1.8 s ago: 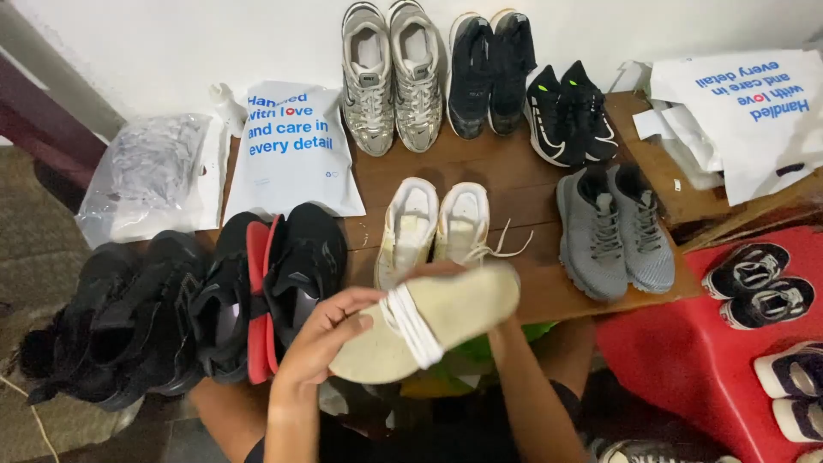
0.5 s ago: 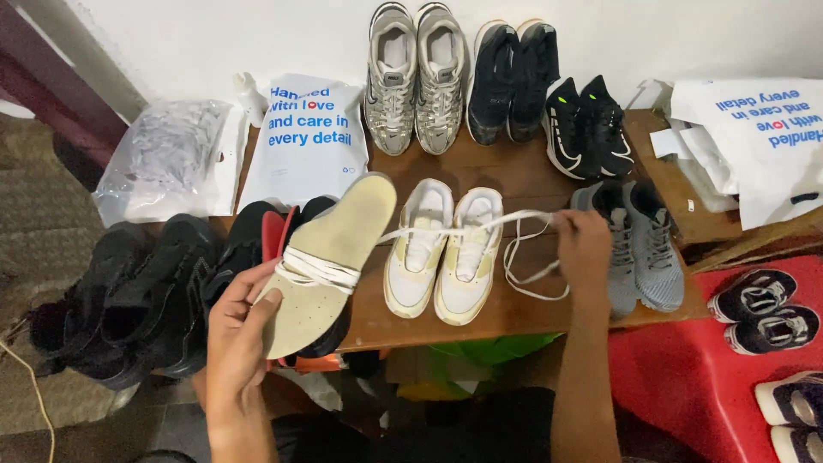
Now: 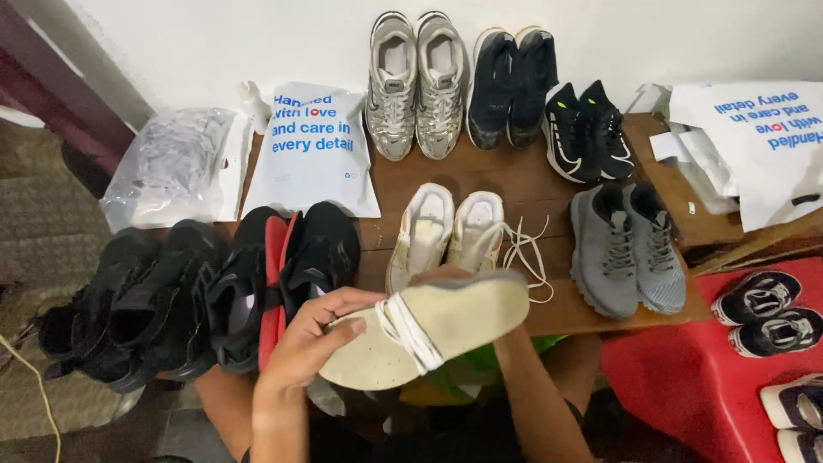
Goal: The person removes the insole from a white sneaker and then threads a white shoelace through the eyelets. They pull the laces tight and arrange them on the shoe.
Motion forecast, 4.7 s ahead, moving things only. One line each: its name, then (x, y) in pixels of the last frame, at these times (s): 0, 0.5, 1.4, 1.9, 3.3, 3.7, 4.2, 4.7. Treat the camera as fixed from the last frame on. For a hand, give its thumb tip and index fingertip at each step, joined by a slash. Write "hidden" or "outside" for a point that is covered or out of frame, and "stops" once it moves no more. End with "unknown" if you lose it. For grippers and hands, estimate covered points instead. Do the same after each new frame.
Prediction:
beige insole: (427, 328) (358, 297) (346, 312) (321, 283) (420, 267) (439, 274) (518, 261) (522, 272)
beige insole: hidden hidden hidden hidden (390, 236) (402, 274) (378, 273) (369, 270)
white shoelace: (409, 332) (374, 306) (503, 238) (652, 188) (565, 264) stops
left hand: (364, 320)/(382, 300) (314, 309)/(328, 281) (300, 319)/(312, 293) (279, 308)/(285, 279) (384, 266)/(399, 256) (398, 275)/(396, 272) (361, 280)/(357, 274) (342, 281)/(347, 274)
right hand: (422, 288)/(416, 283) (487, 289)/(507, 301) (660, 197)/(637, 208) (822, 84)/(805, 126) (424, 261)/(419, 237) (431, 272)/(426, 251) (515, 258)/(524, 248) (526, 263)/(551, 244)

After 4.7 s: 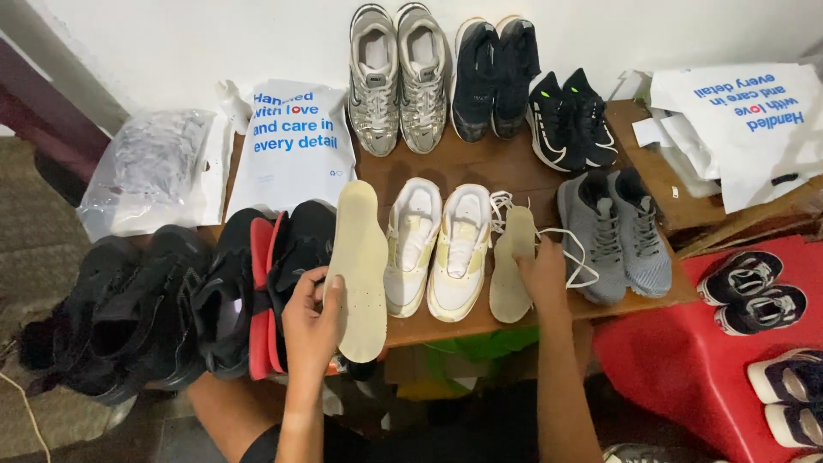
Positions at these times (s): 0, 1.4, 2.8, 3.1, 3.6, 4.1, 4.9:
beige insole: (359, 270) (502, 246) (417, 196) (422, 171) (420, 178) (416, 184) (417, 186)
white and cream sneaker: (411, 247) (410, 251) (404, 243) (407, 244) (409, 242) (410, 244) (398, 238)
left hand: (331, 282)/(336, 275) (409, 212)/(411, 218) (425, 255)/(414, 221) (430, 251)/(413, 212) (427, 270)/(383, 232) (425, 276)/(382, 234) (404, 270)/(387, 217)
right hand: (516, 256)/(540, 236) (525, 261)/(521, 221) (408, 194)/(406, 197) (415, 204)/(405, 207) (428, 159)/(416, 123) (423, 166)/(407, 155) (417, 172)/(411, 134)

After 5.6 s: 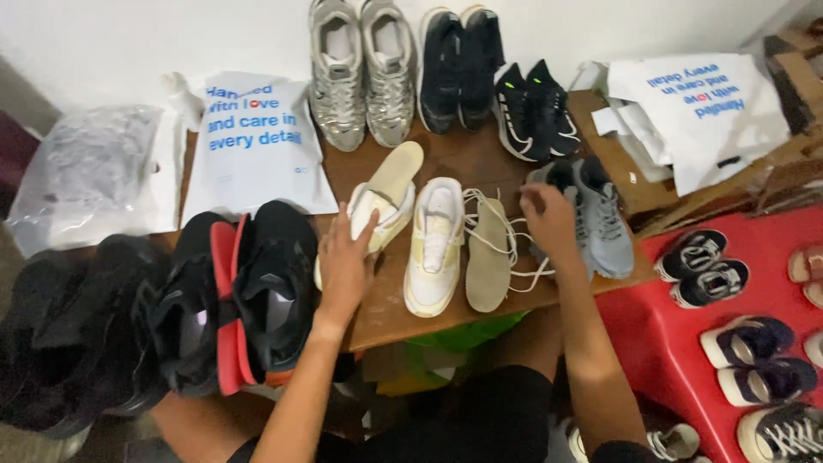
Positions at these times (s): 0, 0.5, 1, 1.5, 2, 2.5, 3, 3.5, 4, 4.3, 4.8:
beige insole: (395, 176) (395, 176) (395, 176) (395, 176) (395, 176) (382, 169) (448, 107) (479, 122) (486, 122) stops
white and cream sneaker: (369, 228) (372, 229) (373, 225) (372, 226) (363, 238) (362, 241) (401, 152) (427, 156) (441, 155) stops
white and cream sneaker: (433, 247) (435, 248) (438, 255) (435, 262) (438, 265) (437, 266) (436, 265) (436, 265) (435, 266) (408, 253) (397, 257)
left hand: (372, 254)/(376, 209) (382, 267)/(340, 209) (374, 260)/(336, 214) (373, 261)/(336, 215) (402, 282)/(391, 258) (437, 302)/(426, 259) (436, 301)/(426, 258) (434, 300)/(424, 258) (429, 280)/(406, 242) (410, 247)/(386, 210) (390, 241)/(374, 219)
right hand: (524, 196)/(522, 186) (435, 261)/(475, 230) (455, 250)/(466, 219) (451, 260)/(462, 224) (440, 187)/(440, 163) (384, 187)/(390, 183) (454, 117)/(461, 123) (477, 131)/(485, 129) (461, 242)/(452, 223) (433, 243)/(438, 219) (423, 250)/(427, 229)

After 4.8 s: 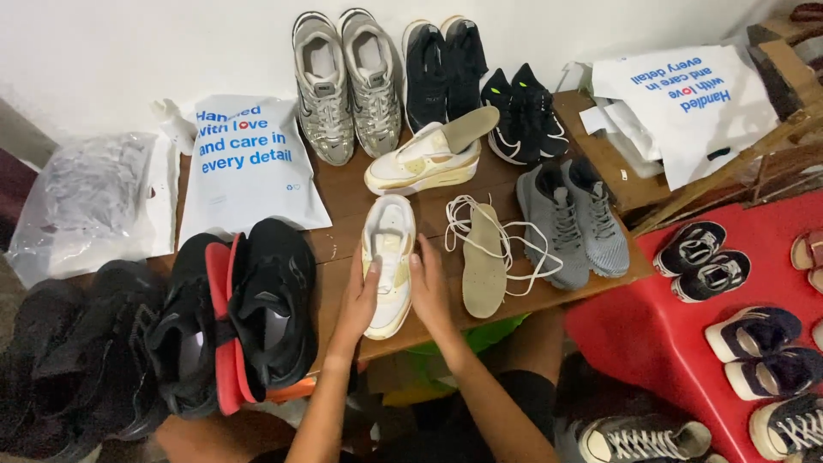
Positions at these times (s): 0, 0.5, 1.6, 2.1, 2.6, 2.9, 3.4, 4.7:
beige insole: (484, 260) (480, 249) (409, 254) (418, 246) (433, 269) stops
white shoelace: (522, 253) (522, 253) (522, 253) (522, 253) (502, 253) (500, 205) (480, 238) (378, 183)
white shoelace: (469, 226) (469, 226) (469, 226) (469, 226) (469, 226) (498, 250) (494, 272) (462, 260)
left hand: (380, 250)/(364, 229) (377, 256)/(361, 234) (351, 269)/(343, 239) (358, 263)/(347, 235) (367, 267)/(355, 243) (372, 261)/(365, 240) (442, 216)/(415, 158) (282, 194)/(300, 205)
right hand: (415, 257)/(419, 236) (468, 293)/(479, 269) (429, 302)/(414, 275) (403, 325)/(418, 281) (474, 232)/(475, 231) (530, 120)/(525, 123) (453, 174)/(446, 173) (554, 95)/(549, 100)

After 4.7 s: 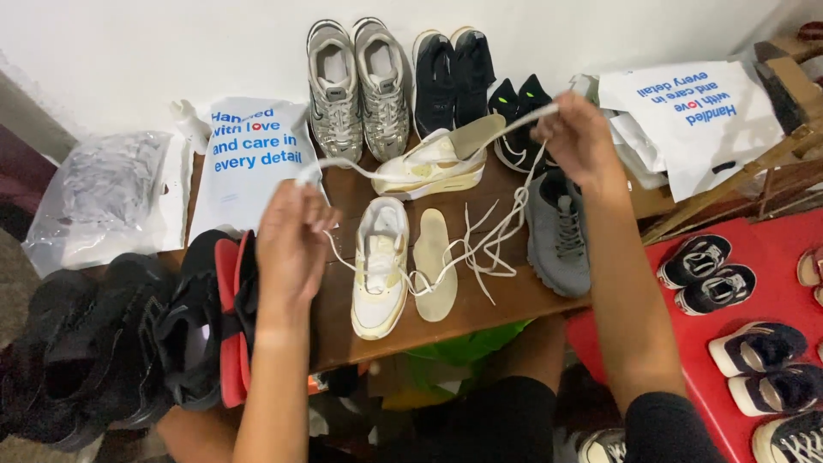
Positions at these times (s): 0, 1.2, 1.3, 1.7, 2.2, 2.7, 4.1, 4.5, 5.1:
white shoelace: (386, 176) (359, 186) (330, 181) (339, 239) (317, 256) (367, 238) (327, 257) stops
left hand: (293, 189)/(309, 200) (240, 142)/(252, 125) (163, 150)/(181, 133) (194, 194)/(205, 182) (226, 198)/(237, 189) (354, 262)/(345, 256) (330, 287)/(347, 288) (347, 291)/(360, 288) (342, 287)/(354, 286)
right hand: (559, 102)/(553, 106) (437, 214)/(437, 233) (452, 203)/(458, 221) (466, 189)/(463, 204) (371, 302)/(370, 287) (419, 268)/(411, 261) (393, 296)/(386, 283) (372, 298)/(371, 286) (360, 295)/(359, 297)

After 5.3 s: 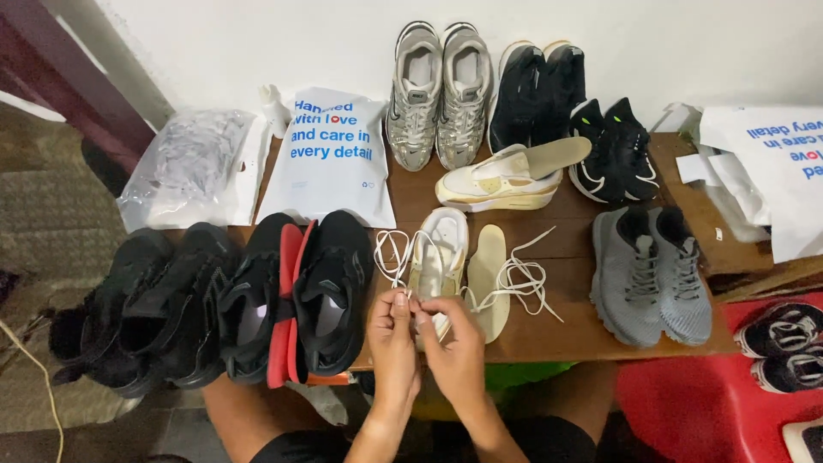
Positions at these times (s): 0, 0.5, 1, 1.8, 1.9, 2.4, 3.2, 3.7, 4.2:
white shoelace: (401, 264) (404, 262) (407, 263) (510, 249) (516, 246) (566, 236) (478, 275) (524, 246) (554, 215)
left hand: (399, 297)/(409, 299) (428, 303)/(440, 305) (434, 297)/(427, 294) (412, 286)/(410, 307) (411, 285)/(408, 312) (357, 272)/(357, 296) (503, 229)/(514, 232) (499, 296)/(503, 318) (436, 306)/(452, 303)
right hand: (421, 314)/(420, 305) (439, 303)/(437, 302) (443, 302)/(432, 286) (633, 201)/(619, 195) (651, 199)/(639, 192) (812, 187)/(798, 174) (500, 207)/(494, 212) (595, 154)/(583, 149) (723, 121)/(702, 117)

